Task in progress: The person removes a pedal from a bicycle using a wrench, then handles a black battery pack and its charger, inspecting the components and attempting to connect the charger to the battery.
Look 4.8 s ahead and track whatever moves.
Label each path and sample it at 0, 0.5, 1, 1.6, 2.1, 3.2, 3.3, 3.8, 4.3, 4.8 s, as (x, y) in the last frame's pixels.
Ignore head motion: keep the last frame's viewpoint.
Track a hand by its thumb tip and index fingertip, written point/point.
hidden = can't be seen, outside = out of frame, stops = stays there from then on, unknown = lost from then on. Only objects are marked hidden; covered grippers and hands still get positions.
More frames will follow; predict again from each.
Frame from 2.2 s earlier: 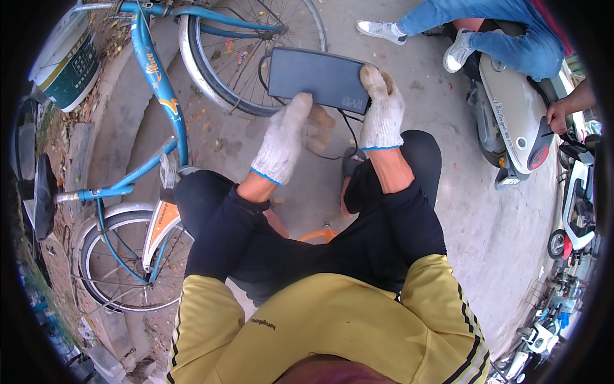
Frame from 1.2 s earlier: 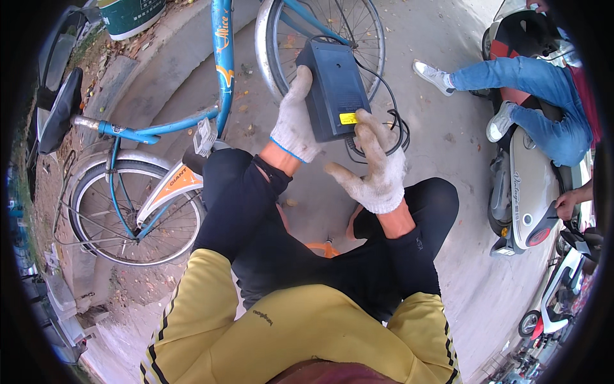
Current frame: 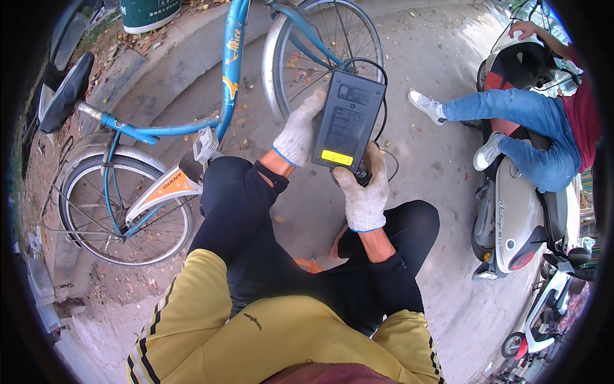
black battery charger with yellow label and attached cables: (348, 121) (356, 116) (403, 127) (366, 61) (363, 49) stops
left hand: (317, 89)/(338, 95) (328, 97)/(340, 93) (372, 160)/(370, 160) (332, 95)/(327, 74) (331, 88)/(313, 62) (334, 101)/(312, 67) stops
right hand: (338, 170)/(363, 143) (406, 137)/(434, 132) (420, 125)/(415, 123) (385, 43)/(385, 39) (388, 50)/(386, 36) (394, 57)/(392, 44) (392, 57)/(394, 42) stops

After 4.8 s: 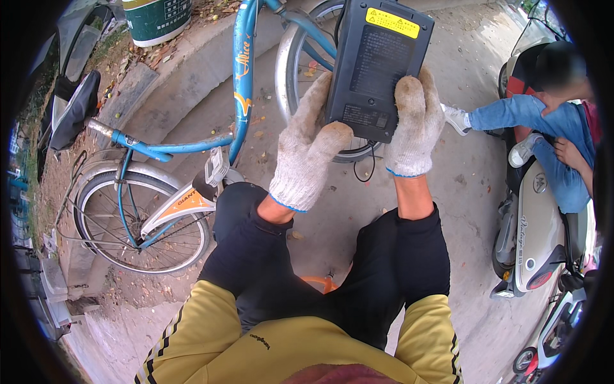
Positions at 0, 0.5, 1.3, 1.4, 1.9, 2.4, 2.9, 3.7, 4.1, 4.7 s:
black battery charger with yellow label and attached cables: (379, 69) (377, 69) (374, 68) (373, 69) (372, 71) (367, 72) (369, 79) (309, 64) (304, 62) (318, 65)
left hand: (345, 126)/(322, 83) (345, 125)/(320, 83) (338, 121)/(318, 82) (338, 120)/(317, 82) (339, 124)/(317, 83) (337, 125)/(315, 82) (336, 136)/(320, 86) (285, 101)/(308, 88) (282, 95)/(304, 83) (293, 95)/(315, 87)
right hand: (411, 76)/(411, 55) (406, 75)/(409, 55) (405, 74)/(408, 55) (403, 73)/(409, 54) (401, 73)/(402, 54) (392, 77)/(394, 52) (392, 83)/(400, 56) (423, 103)/(400, 63) (381, 112)/(386, 83) (441, 97)/(420, 75)

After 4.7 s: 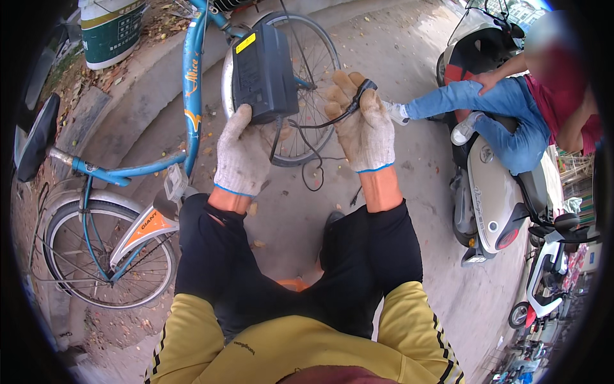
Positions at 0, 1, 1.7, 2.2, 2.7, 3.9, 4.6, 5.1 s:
black battery charger with yellow label and attached cables: (264, 75) (300, 91) (301, 101) (263, 115) (311, 107) (302, 105) (306, 106) (308, 108)
left hand: (243, 105)/(261, 95) (281, 131)/(276, 104) (288, 170)/(263, 110) (249, 180)/(245, 133) (300, 156)/(280, 112) (288, 145)/(274, 108) (293, 146)/(277, 109) (294, 147)/(280, 113)
right hand: (374, 90)/(355, 74) (346, 96)/(335, 84) (328, 126)/(351, 85) (300, 167)/(347, 92) (333, 107)/(342, 87) (325, 101)/(328, 90) (332, 103)/(331, 92) (401, 92)/(394, 83)

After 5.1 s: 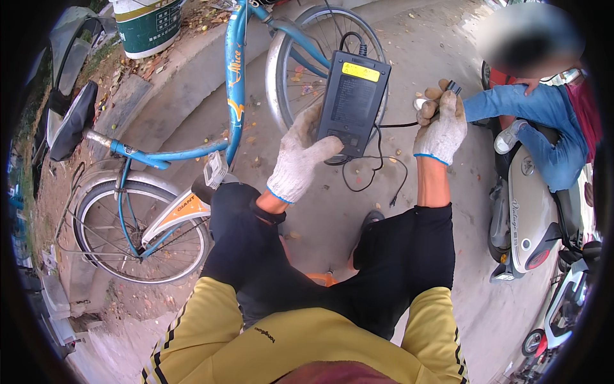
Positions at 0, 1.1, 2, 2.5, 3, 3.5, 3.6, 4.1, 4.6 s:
black battery charger with yellow label and attached cables: (353, 104) (361, 108) (356, 106) (358, 108) (360, 108) stops
left hand: (337, 142)/(325, 107) (345, 146)/(330, 112) (342, 142)/(331, 112) (346, 144)/(331, 112) stops
right hand: (447, 94)/(440, 84) (414, 94)/(403, 86) (422, 101)/(403, 84) (419, 99)/(402, 85) (394, 93)/(389, 91) (389, 94)/(388, 89) (388, 94)/(387, 90) (389, 97)/(387, 93) (413, 94)/(395, 95)

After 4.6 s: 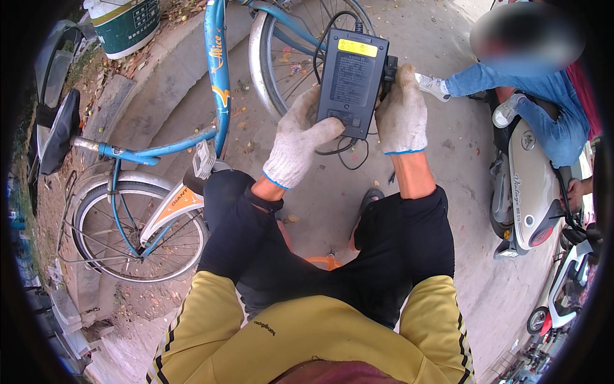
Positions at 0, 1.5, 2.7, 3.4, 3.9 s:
black battery charger with yellow label and attached cables: (352, 84) (336, 77) (332, 70) (342, 100) (350, 82)
left hand: (339, 125)/(319, 90) (327, 114)/(319, 89) (322, 109)/(319, 85) (329, 113)/(323, 86) (341, 120)/(323, 90)
right hand: (405, 65)/(385, 67) (381, 82)/(378, 61) (427, 73)/(423, 62) (453, 77)/(444, 73) (380, 69)/(371, 69)

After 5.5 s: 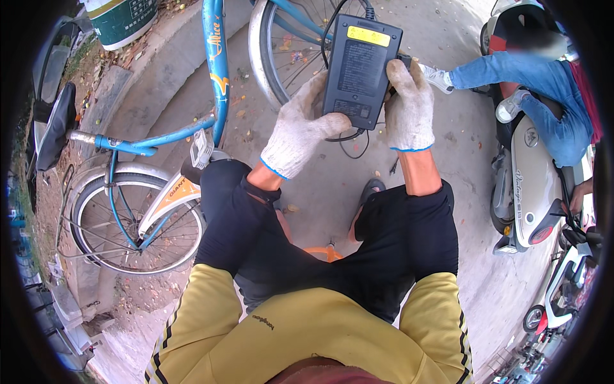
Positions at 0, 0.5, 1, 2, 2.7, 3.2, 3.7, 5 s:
black battery charger with yellow label and attached cables: (362, 72) (363, 72) (364, 73) (364, 73) (364, 73) (363, 73) (364, 74) (320, 76)
right hand: (393, 60)/(387, 51) (394, 63)/(387, 55) (393, 64)/(387, 57) (394, 63)/(388, 57) (394, 63)/(386, 56) (392, 64)/(387, 58) (393, 65)/(387, 58) (465, 74)/(454, 59)

